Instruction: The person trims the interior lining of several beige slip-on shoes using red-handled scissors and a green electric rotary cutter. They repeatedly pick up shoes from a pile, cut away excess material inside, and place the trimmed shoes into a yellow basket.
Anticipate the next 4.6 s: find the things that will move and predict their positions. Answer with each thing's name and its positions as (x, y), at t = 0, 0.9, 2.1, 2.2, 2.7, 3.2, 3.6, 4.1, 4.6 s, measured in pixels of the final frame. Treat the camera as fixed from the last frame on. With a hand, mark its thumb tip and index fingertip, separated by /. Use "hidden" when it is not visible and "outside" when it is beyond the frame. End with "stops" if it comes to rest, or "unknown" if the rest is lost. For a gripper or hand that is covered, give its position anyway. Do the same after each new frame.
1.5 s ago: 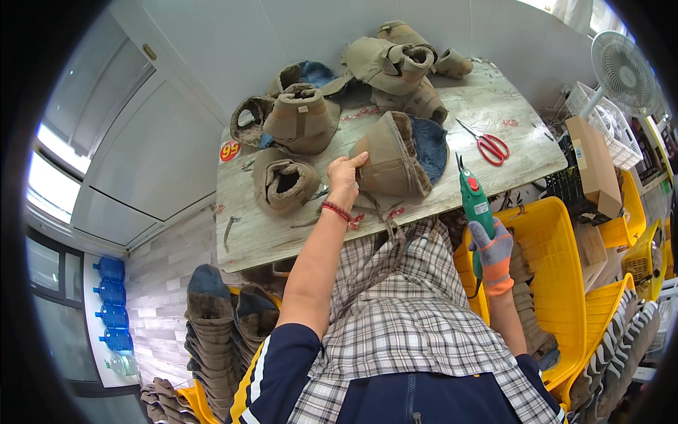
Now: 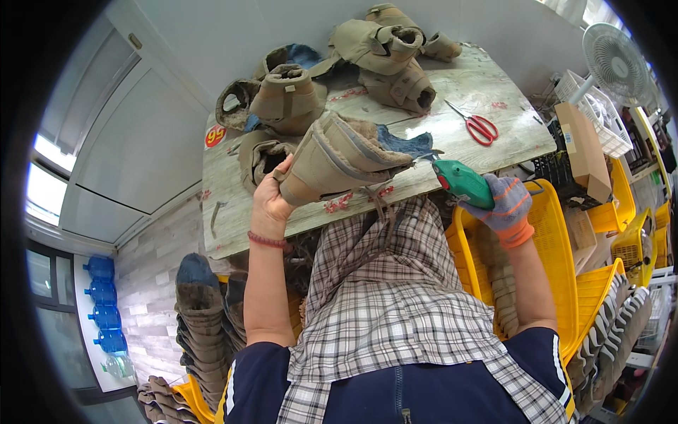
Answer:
green electric cutter: (462, 182) (445, 184) (430, 175) (431, 173) (433, 162) (440, 154) (473, 134) (472, 144) (462, 167)
beige fur-lined shoe upper with lettered strap: (344, 157) (356, 153) (345, 131) (350, 132) (346, 119) (349, 129) (339, 109) (362, 72) (362, 72)
beige fur-lined shoe upper with lettered strap: (288, 98) (288, 98) (288, 98) (288, 98) (288, 98) (288, 98) (288, 98) (293, 35) (326, 124)
left hand: (285, 157)/(302, 150) (288, 162)/(309, 148) (324, 181)/(318, 153) (328, 182)/(324, 153) (358, 194)/(356, 180) (340, 216)/(351, 191) (328, 178)/(314, 155) (254, 26)/(267, 22) (280, 114)/(299, 108)
right hand: (465, 202)/(487, 177) (446, 211)/(466, 183) (423, 208)/(441, 188) (424, 206)/(443, 184) (427, 194)/(441, 178) (434, 183)/(446, 180) (472, 154)/(470, 158) (464, 170)/(480, 164) (460, 187)/(486, 170)

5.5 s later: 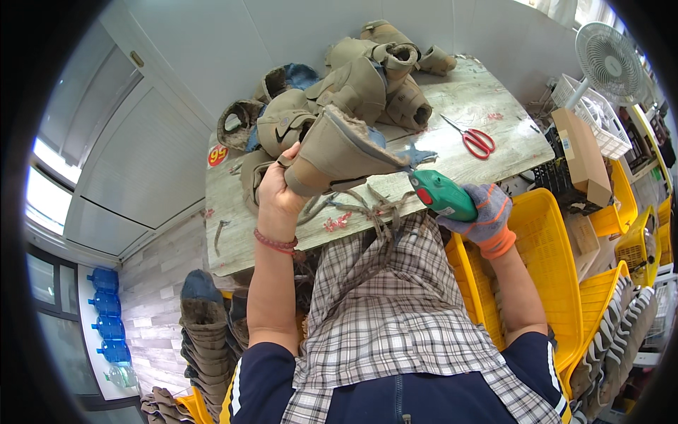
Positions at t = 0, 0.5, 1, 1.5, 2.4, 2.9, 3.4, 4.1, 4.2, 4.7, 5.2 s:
green electric cutter: (441, 194) (419, 180) (407, 165) (419, 151) (389, 166) stops
red-handled scissors: (470, 139) (470, 139) (470, 139) (470, 139) (470, 139) (477, 134) (383, 242) (330, 277) (330, 276) (316, 251) (348, 213)
beige fur-lined shoe upper with lettered strap: (339, 152) (327, 123) (326, 111) (343, 123) (312, 236) (324, 270) (331, 276) (325, 280) (325, 280) (322, 278) (203, 250)
left hand: (295, 144)/(308, 135) (282, 150)/(294, 126) (336, 168)/(332, 145) (349, 188)/(349, 168) (252, 250)/(269, 255) (263, 271)/(279, 277) (275, 279)/(288, 282) (276, 283)/(288, 279) (276, 282)/(288, 280) (273, 276)/(286, 279) (191, 277)/(185, 263)
right hand: (440, 217)/(461, 193) (416, 213)/(440, 185) (400, 199)/(421, 176) (412, 182)/(423, 178) (434, 147)/(440, 137) (490, 143)/(490, 132) (406, 260)/(404, 232) (348, 289)/(358, 271) (349, 290)/(359, 272) (336, 248)/(335, 233) (369, 226)/(371, 202)

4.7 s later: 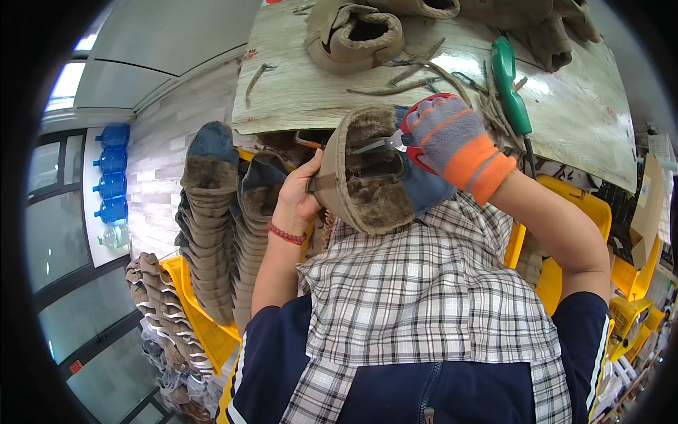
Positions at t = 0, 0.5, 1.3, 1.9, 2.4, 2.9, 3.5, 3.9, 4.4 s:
red-handled scissors: (398, 141) (473, 115) (477, 112) (403, 133) (410, 128) (460, 90) (466, 94) (461, 108) (462, 114)
beige fur-lined shoe upper with lettered strap: (376, 170) (223, 98) (264, 70) stops
beige fur-lined shoe upper: (355, 36) (355, 36) (346, 45) (353, 110) (358, 116) (374, 122) (374, 125) (374, 135) (377, 144)
left hand: (315, 148)/(331, 157) (198, 137)/(195, 116) (294, 53)/(297, 55) (301, 151)/(317, 141) (300, 150)/(316, 141) (300, 153)/(320, 145) (300, 159)/(319, 151) (298, 169)/(316, 157) (306, 168)/(323, 162)
right hand: (416, 144)/(422, 125) (473, 140)/(490, 115) (473, 132)/(487, 114) (425, 147)/(429, 113) (434, 142)/(436, 114) (481, 105)/(476, 70) (480, 97)/(474, 58) (473, 111)/(463, 69) (473, 112)/(472, 87)

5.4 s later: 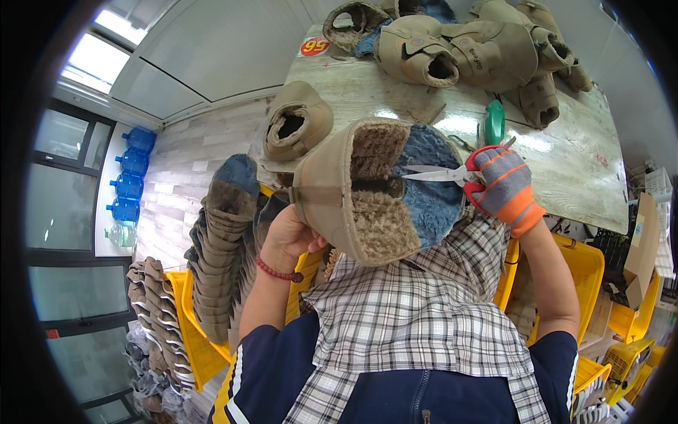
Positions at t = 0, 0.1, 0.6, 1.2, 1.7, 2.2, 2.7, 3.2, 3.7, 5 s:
red-handled scissors: (460, 175) (456, 176) (496, 185) (510, 185) (511, 162) (410, 167) (383, 167) (389, 170) (407, 144) (476, 170)
beige fur-lined shoe upper: (377, 190) (377, 189) (236, 120) (288, 114) stops
beige shoe upper with black swoosh: (416, 51) (416, 51) (416, 51) (416, 51) (368, 42) (359, 147) (360, 158) (364, 161) (369, 160) (242, 159)
left hand: (315, 206)/(331, 197) (315, 205)/(330, 201) (202, 155)/(193, 145) (427, 79)/(407, 48) (319, 56)/(336, 52) (328, 190)/(337, 167) (324, 191)/(330, 176) (331, 197)/(338, 176) (323, 191)/(340, 181) (212, 192)/(196, 156)
right hand: (471, 184)/(475, 167) (468, 183)/(470, 166) (481, 189)/(496, 171) (497, 188)/(507, 181) (501, 177)/(520, 166) (435, 174)/(441, 153) (412, 161)/(409, 147) (418, 163)/(418, 154) (435, 138)/(435, 123) (486, 184)/(498, 155)

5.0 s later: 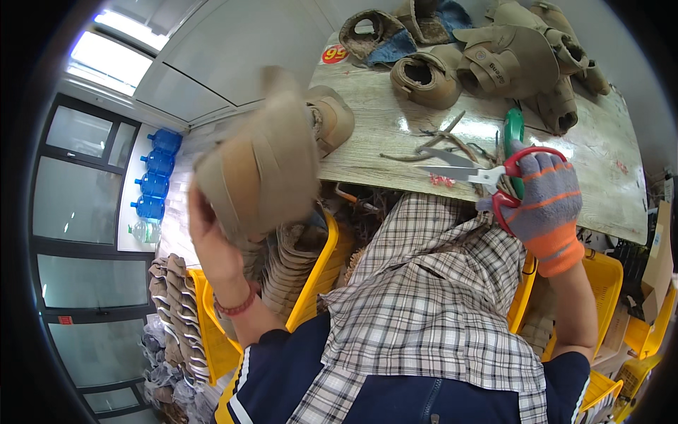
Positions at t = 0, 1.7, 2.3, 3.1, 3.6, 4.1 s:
red-handled scissors: (492, 177) (431, 162) (456, 155) (460, 151) (476, 162) (512, 187)
beige shoe upper with black swoosh: (260, 164) (307, 115) (307, 115) (307, 115) (307, 115) hidden
beige fur-lined shoe upper: (426, 77) (408, 154) (412, 164) (419, 174) (404, 190) (286, 96)
left hand: (231, 195)/(216, 160) (335, 159)/(356, 154) (344, 161)/(364, 160) (347, 165)/(365, 165) (325, 174)/(343, 169) (302, 89)/(280, 93)
right hand: (502, 192)/(514, 162) (452, 166)/(458, 150) (472, 168)/(481, 145) (478, 158)/(481, 129) (491, 177)/(499, 145) (524, 203)/(532, 187)

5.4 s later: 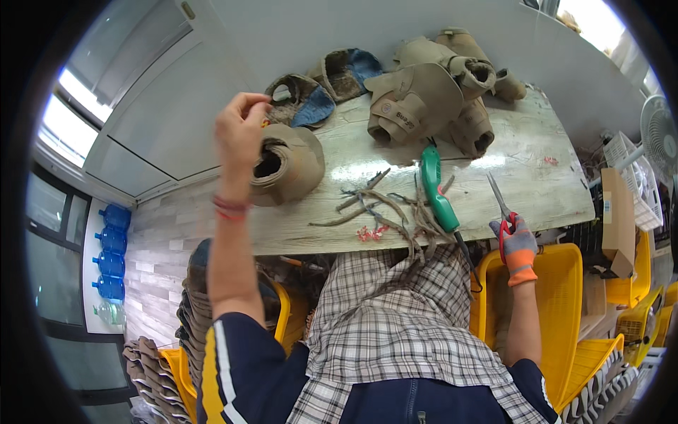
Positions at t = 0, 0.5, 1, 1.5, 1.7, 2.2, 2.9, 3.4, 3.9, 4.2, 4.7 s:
red-handled scissors: (504, 213) (447, 203) (478, 198) (504, 197) (519, 217) (388, 271) (362, 261) (352, 257) (389, 258) (425, 244) (419, 209)
beige fur-lined shoe upper with lettered strap: (414, 104) (414, 104) (414, 104) (412, 104) (370, 168) (348, 274) (345, 274) (345, 274) (348, 274) (343, 252) (391, 224)
bunch of trimmed fabric strips: (394, 210) (397, 223) (410, 290) (401, 285) stops
left hand: (274, 113)/(277, 105) (378, 163)/(375, 151) (411, 290)/(406, 281) (387, 147)/(379, 138) (340, 175)/(347, 173) (299, 273)/(309, 273) (298, 274)/(308, 273) (298, 273)/(306, 272) (293, 275)/(307, 271) (292, 256)/(308, 244) (290, 198)/(266, 188)
right hand: (491, 221)/(506, 215) (449, 213)/(459, 204) (476, 202)/(486, 192) (496, 205)/(511, 197) (501, 226)/(517, 215) (405, 277)/(406, 259) (379, 256)/(374, 243) (370, 257)/(370, 244) (404, 264)/(405, 245) (407, 263)/(416, 243) (393, 223)/(398, 204)

